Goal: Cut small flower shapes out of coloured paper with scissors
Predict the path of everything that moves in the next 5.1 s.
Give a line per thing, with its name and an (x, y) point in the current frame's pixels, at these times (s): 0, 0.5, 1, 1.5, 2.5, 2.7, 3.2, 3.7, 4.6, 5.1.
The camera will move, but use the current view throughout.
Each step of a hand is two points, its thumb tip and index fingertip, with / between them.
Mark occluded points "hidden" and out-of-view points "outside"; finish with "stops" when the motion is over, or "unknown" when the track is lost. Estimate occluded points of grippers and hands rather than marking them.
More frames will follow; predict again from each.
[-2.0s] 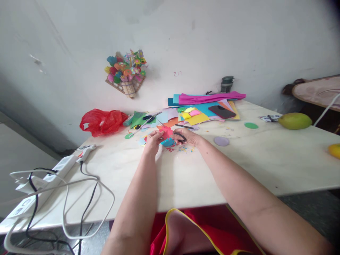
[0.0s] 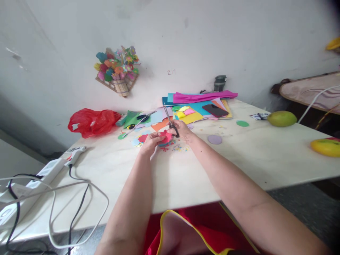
black-handled scissors: (171, 123) (173, 123) (173, 126) (169, 127) (175, 126) (175, 126) (173, 126) (169, 128) (167, 133) (167, 133)
red paper flower: (166, 137) (163, 134) (162, 135) (162, 134) (164, 137) (164, 136) (165, 138) (158, 133) stops
left hand: (166, 137)/(162, 138) (161, 133)/(158, 134) (162, 134)/(157, 135) (163, 134)/(159, 135) (165, 135)/(162, 138) (166, 135)/(163, 138) (167, 136)/(164, 138) (161, 129)/(158, 132) stops
right hand: (166, 131)/(168, 126) (167, 130)/(170, 125) (164, 129)/(171, 127) (163, 132)/(167, 133) (170, 132)/(172, 128) (169, 131)/(171, 127) (166, 133)/(169, 127) (164, 132)/(167, 134) (163, 136)/(166, 137) (161, 137)/(166, 137)

